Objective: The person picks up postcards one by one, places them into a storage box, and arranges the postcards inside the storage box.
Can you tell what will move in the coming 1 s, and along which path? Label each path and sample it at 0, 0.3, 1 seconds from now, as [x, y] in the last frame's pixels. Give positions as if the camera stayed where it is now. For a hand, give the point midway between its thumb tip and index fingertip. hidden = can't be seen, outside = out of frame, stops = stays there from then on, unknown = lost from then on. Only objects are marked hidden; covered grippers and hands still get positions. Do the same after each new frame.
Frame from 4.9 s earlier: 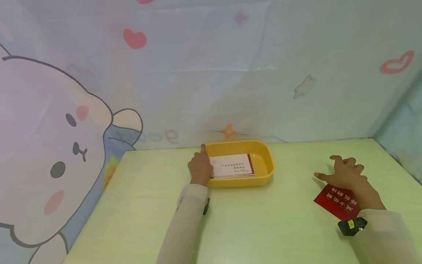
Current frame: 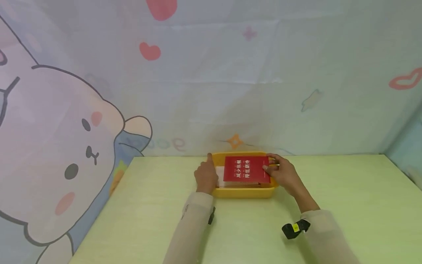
red postcard with white text: [247, 169] [245, 171] [239, 173]
right hand: [266, 158] [263, 159] [256, 160]

